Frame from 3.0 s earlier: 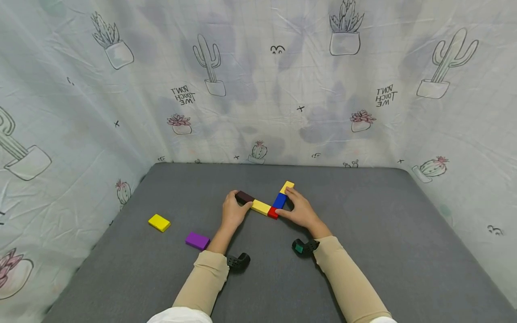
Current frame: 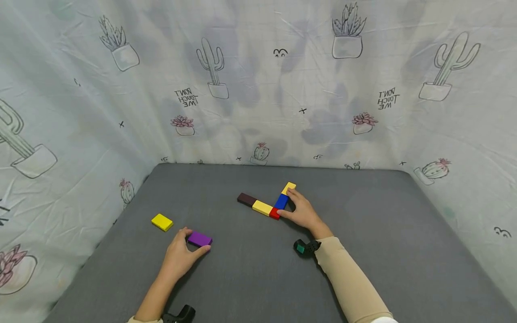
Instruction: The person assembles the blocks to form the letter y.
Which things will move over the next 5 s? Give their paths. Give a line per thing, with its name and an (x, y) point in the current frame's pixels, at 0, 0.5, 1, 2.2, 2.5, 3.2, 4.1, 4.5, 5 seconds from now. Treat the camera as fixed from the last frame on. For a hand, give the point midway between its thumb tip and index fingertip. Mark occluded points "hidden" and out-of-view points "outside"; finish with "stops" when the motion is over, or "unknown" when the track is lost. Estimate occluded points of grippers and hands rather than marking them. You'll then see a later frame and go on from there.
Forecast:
purple rectangular block: (200, 240) (200, 240) (204, 237) (239, 233) (253, 230) (268, 226) (269, 229) (268, 226) (269, 224)
left hand: (195, 240) (194, 241) (199, 237) (235, 235) (250, 230) (267, 227) (265, 229) (263, 226) (264, 224)

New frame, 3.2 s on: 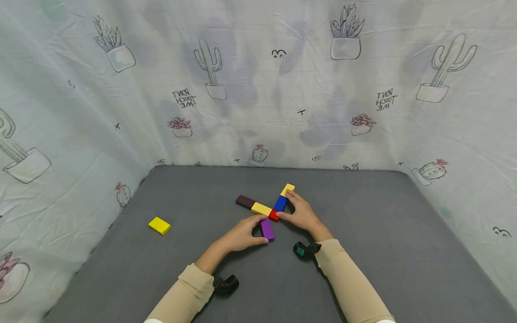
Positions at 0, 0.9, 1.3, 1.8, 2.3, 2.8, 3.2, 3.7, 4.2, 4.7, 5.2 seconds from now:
left hand: (266, 230) (264, 232) (262, 229) (263, 227) (263, 228) (263, 230) (262, 230) (255, 227) (223, 215) (181, 213) (149, 219)

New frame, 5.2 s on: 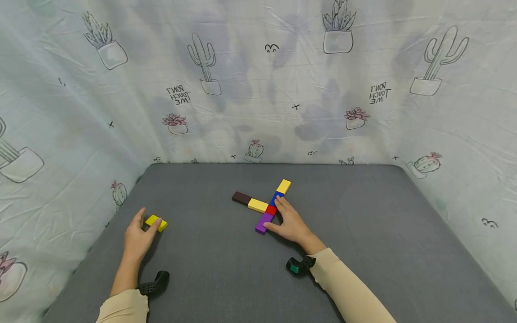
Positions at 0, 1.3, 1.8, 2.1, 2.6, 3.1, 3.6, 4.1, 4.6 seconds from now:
bright yellow rectangular block: (156, 223) (157, 222) (156, 222) (156, 220) (165, 217) (187, 214) (215, 219) (237, 233) (251, 240)
left hand: (145, 215) (148, 226) (148, 226) (148, 222) (158, 217) (180, 214) (210, 219) (234, 231) (249, 238)

